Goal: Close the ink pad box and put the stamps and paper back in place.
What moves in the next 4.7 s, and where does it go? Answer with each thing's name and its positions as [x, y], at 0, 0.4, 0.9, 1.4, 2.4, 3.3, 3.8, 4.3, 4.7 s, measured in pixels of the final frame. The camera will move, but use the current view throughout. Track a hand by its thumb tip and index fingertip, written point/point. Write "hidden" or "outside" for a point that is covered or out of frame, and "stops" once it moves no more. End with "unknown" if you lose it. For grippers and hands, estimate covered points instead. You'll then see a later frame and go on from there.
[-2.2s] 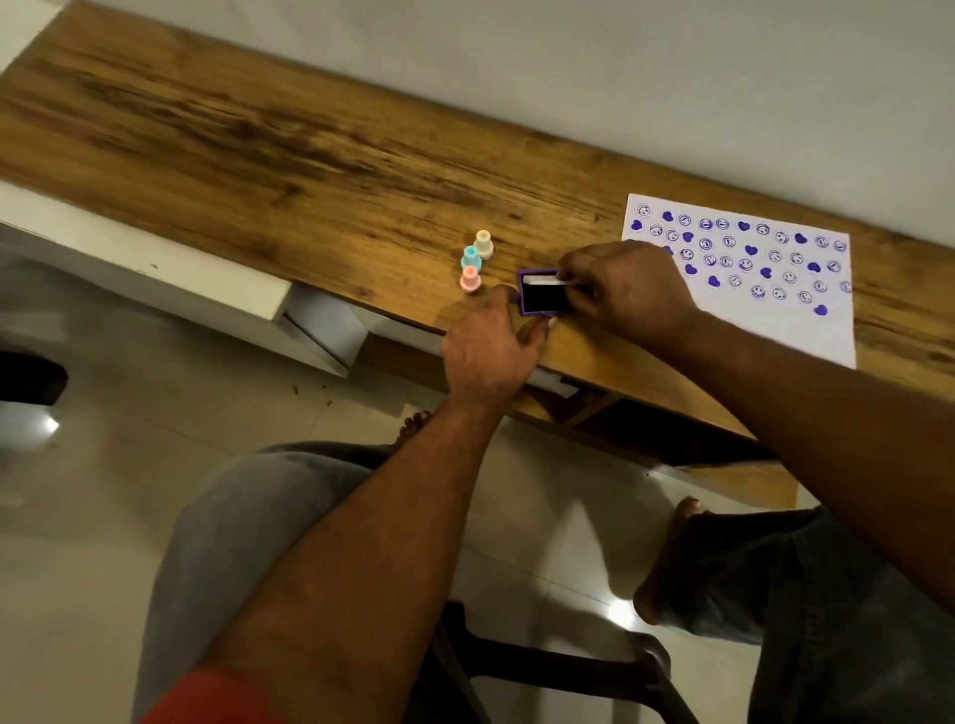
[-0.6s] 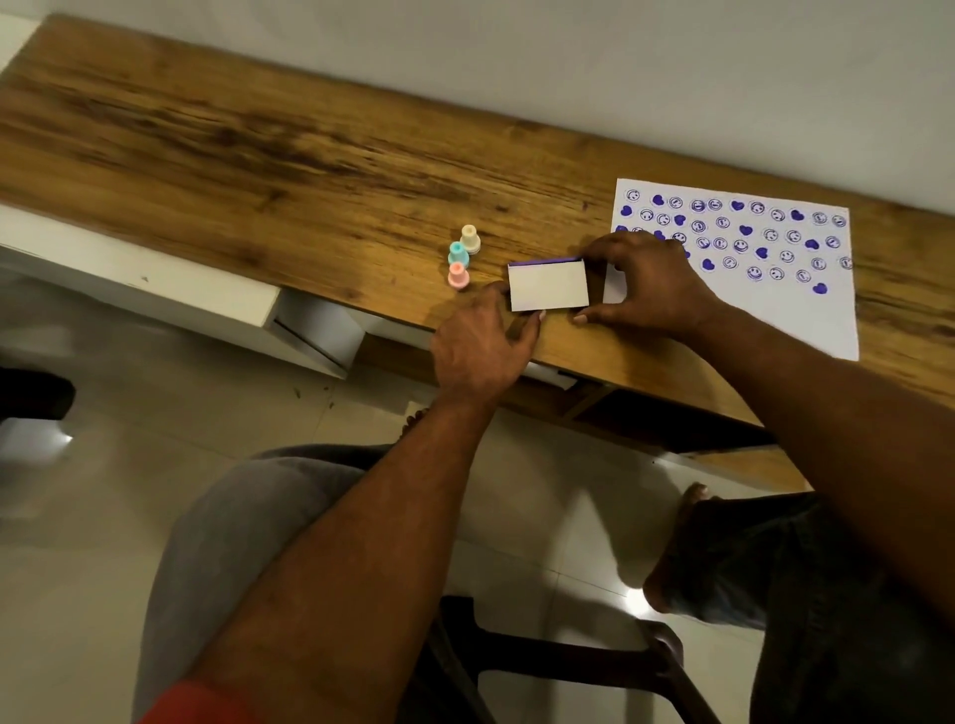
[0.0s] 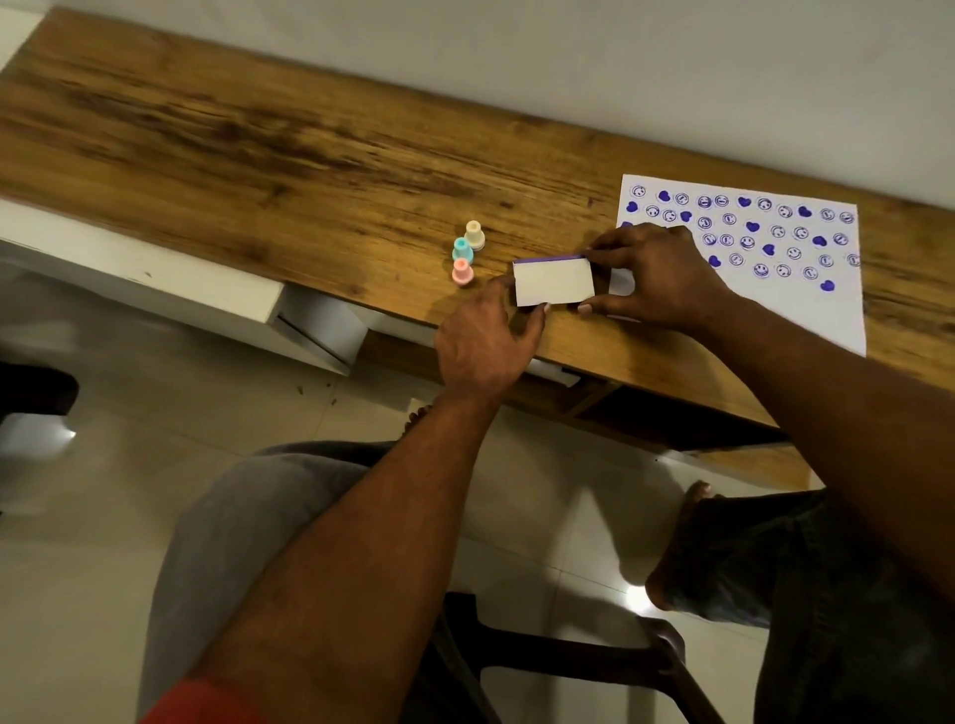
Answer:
purple ink pad box with white lid: [554, 282] [554, 282] [552, 283] [550, 279] [566, 183] [571, 168] [570, 167] stops
cream stamp: [475, 234] [475, 234] [475, 234] [475, 234] [475, 234] [475, 234] [475, 234] [473, 232] [498, 156]
left hand: [543, 298]/[504, 270] [545, 296]/[506, 269] [540, 304]/[504, 262] [532, 301]/[503, 266] [546, 281]/[548, 254] [558, 281]/[557, 259] [555, 282]/[555, 255] [460, 259]/[436, 237] [447, 275]/[435, 253]
right hand: [580, 305]/[581, 252] [579, 308]/[584, 251] [547, 311]/[543, 250] [544, 262]/[590, 217] [556, 224]/[572, 139] [560, 209]/[576, 131] [556, 213]/[574, 128] [472, 244]/[459, 213] [493, 166]/[502, 155]

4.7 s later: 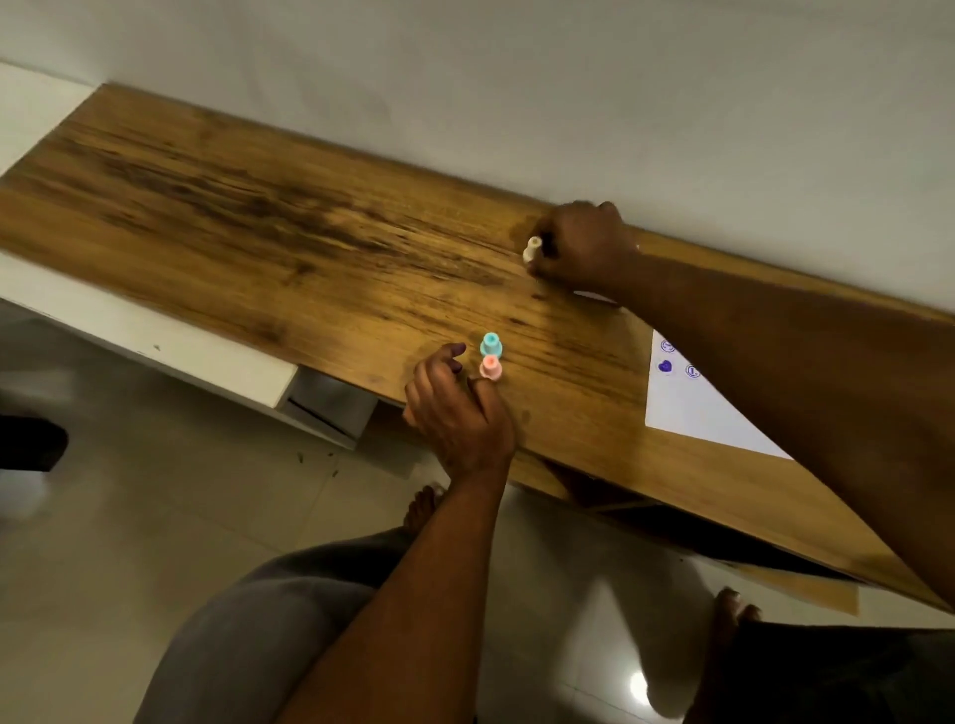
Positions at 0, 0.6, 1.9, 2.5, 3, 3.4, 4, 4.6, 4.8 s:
cream stamp: [533, 249] [564, 226] stops
turquoise stamp: [491, 345] [491, 345] [491, 345] [491, 345] [529, 267] [551, 247] stops
pink stamp: [491, 367] [491, 367] [491, 367] [491, 367] [491, 367] [491, 367] [491, 367] [497, 323] [535, 274]
right hand: [528, 259]/[536, 248] [547, 246]/[567, 215] [583, 307]/[606, 228] [505, 352]/[475, 327] [526, 277]/[539, 258] [550, 255]/[578, 243] [548, 249]/[568, 223] [493, 331]/[498, 308] [528, 275]/[548, 267]

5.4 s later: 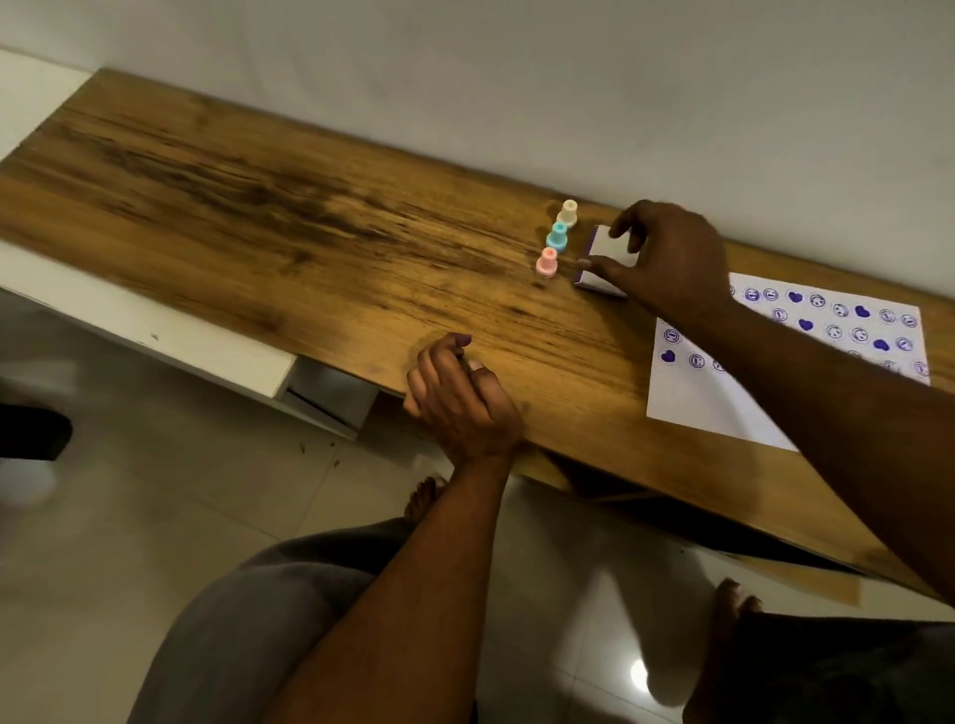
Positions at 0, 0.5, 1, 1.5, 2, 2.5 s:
left hand: [477, 363]/[470, 341] [476, 363]/[471, 343] [532, 367]/[517, 344] [697, 459]/[672, 424] [690, 453]/[662, 414] [686, 449]/[657, 410]
right hand: [581, 258]/[616, 232] [588, 294]/[620, 217] [696, 303]/[730, 236] [865, 385]/[897, 336] [854, 391]/[898, 339] [863, 390]/[898, 340]

